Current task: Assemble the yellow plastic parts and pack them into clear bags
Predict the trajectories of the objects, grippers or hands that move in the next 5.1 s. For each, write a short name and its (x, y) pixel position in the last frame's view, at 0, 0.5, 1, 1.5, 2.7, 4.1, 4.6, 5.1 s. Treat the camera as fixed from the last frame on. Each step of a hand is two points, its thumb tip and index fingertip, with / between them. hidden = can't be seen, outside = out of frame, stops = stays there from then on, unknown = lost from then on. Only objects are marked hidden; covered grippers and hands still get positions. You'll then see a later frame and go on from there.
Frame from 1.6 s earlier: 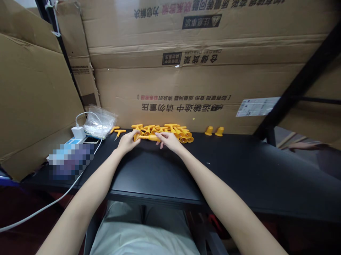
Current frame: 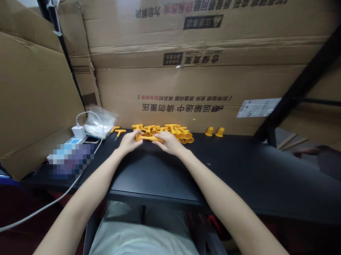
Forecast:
yellow flared plastic sleeve: (157, 140) (158, 138) (157, 137) (157, 136) (158, 137) (146, 138) stops
yellow T-handle corkscrew: (120, 132) (120, 132) (120, 132) (120, 132) (120, 132) (121, 135) (123, 138) (125, 141)
left hand: (141, 140)/(142, 135) (141, 139)/(143, 134) (140, 138)/(142, 133) (144, 139)/(142, 134) (146, 140)/(143, 134) (124, 136)/(126, 136) (122, 142)/(125, 138) (123, 142)/(126, 140)
right hand: (153, 142)/(151, 138) (153, 138)/(153, 138) (153, 140)/(154, 136) (154, 139)/(155, 135) (154, 136)/(157, 139) (144, 133)/(141, 122) (199, 124)/(200, 116) (205, 135)/(206, 131)

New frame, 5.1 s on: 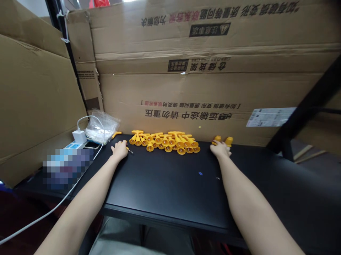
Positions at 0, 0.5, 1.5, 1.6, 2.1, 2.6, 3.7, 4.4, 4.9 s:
yellow T-handle corkscrew: (126, 147) (129, 141) (133, 139) (132, 139) (135, 143) (136, 143) (139, 145) stops
yellow flared plastic sleeve: (217, 140) (218, 141) (160, 142) (157, 143) (160, 145) (159, 144) (158, 146) (158, 148) (155, 148)
left hand: (124, 149)/(127, 146) (128, 142)/(130, 139) (135, 141)/(134, 138) (134, 141)/(133, 138) (135, 146)/(135, 142) (136, 146)/(137, 142) (142, 147)/(142, 143) (140, 148)/(142, 142) (139, 148)/(141, 142)
right hand: (212, 144)/(213, 140) (211, 144)/(212, 142) (159, 141)/(161, 144) (155, 143)/(157, 146) (159, 147)/(159, 142) (161, 147)/(159, 141) (160, 147)/(155, 142) (157, 151)/(156, 141) (157, 145)/(160, 151)

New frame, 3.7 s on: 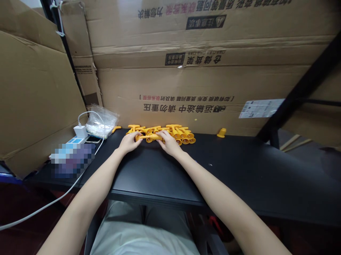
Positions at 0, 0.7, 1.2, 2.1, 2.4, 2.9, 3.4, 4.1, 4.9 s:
yellow T-handle corkscrew: (139, 137) (140, 138) (139, 138) (141, 138) (141, 138) (140, 137) (140, 138) (141, 137) (159, 122)
yellow flared plastic sleeve: (157, 137) (156, 139) (154, 139) (155, 139) (156, 139) (154, 136) (154, 136) (155, 136) (167, 128)
right hand: (158, 139)/(153, 134) (155, 143)/(154, 133) (155, 137)/(158, 142) (157, 133)/(159, 143) (159, 129)/(158, 145) (156, 137)/(156, 132) (156, 137)/(156, 133) (157, 135)/(158, 134) (166, 131)/(167, 125)

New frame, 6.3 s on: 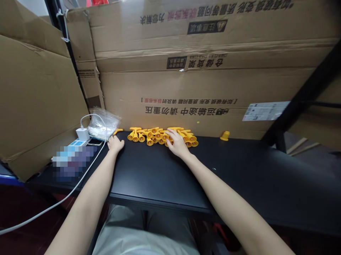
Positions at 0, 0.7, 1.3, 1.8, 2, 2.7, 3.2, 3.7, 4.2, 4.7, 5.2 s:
yellow T-handle corkscrew: (117, 131) (119, 132) (127, 141) (127, 144) (127, 144) (129, 144) (130, 144) (130, 144) (133, 137) stops
yellow flared plastic sleeve: (225, 136) (225, 136) (225, 136) (225, 136) (225, 136) (225, 135) (215, 134) (206, 124) (163, 134) (158, 138) (157, 138)
left hand: (122, 140)/(116, 137) (124, 139)/(123, 139) (125, 142)/(128, 140) (125, 144)/(127, 143) (125, 144)/(127, 143) (125, 145)/(127, 144) (125, 144)/(128, 143) (125, 143)/(128, 141) (133, 140)/(134, 135) stops
right hand: (167, 140)/(163, 134) (166, 142)/(161, 137) (166, 142)/(161, 137) (196, 135)/(193, 131) (212, 140)/(212, 137) (218, 139)/(219, 136) (210, 137)/(210, 136) (201, 123)/(202, 122) (164, 139)/(163, 131) (162, 141)/(157, 134) (161, 141)/(156, 134)

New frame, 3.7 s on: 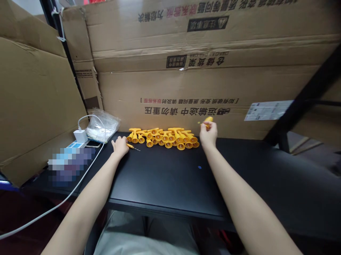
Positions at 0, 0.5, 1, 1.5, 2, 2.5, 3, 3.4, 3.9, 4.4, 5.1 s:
yellow T-handle corkscrew: (129, 145) (132, 138) (133, 139) (133, 139) (138, 141) (139, 140) stops
yellow flared plastic sleeve: (208, 124) (162, 136) (157, 140) stops
left hand: (124, 144)/(127, 142) (133, 141)/(133, 136) (134, 141)/(134, 137) (133, 142)/(134, 138) (139, 143)/(140, 139) (140, 143)/(141, 139) (140, 143)/(142, 138) (140, 142)/(142, 137) (144, 142)/(141, 137) stops
right hand: (202, 123)/(203, 122) (164, 140)/(163, 132) (162, 142)/(157, 135) (162, 142)/(156, 135) (157, 145)/(154, 136) (159, 138)/(158, 139) (158, 141)/(160, 142) (159, 135)/(159, 144) (157, 141)/(156, 135) (157, 138)/(157, 139) (158, 134)/(162, 144)

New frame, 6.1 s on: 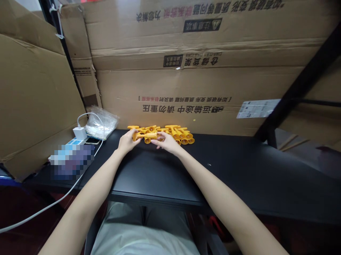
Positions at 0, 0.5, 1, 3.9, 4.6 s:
pile of assembled yellow corkscrews: (163, 134) (163, 134) (163, 134) (183, 137) (183, 137)
left hand: (141, 139)/(139, 134) (142, 141)/(142, 136) (142, 140)/(142, 135) (156, 133)/(156, 132) (110, 136)/(105, 129)
right hand: (150, 141)/(153, 134) (153, 141)/(152, 137) (153, 141)/(152, 137) (164, 135)/(162, 131) (159, 142)/(156, 137)

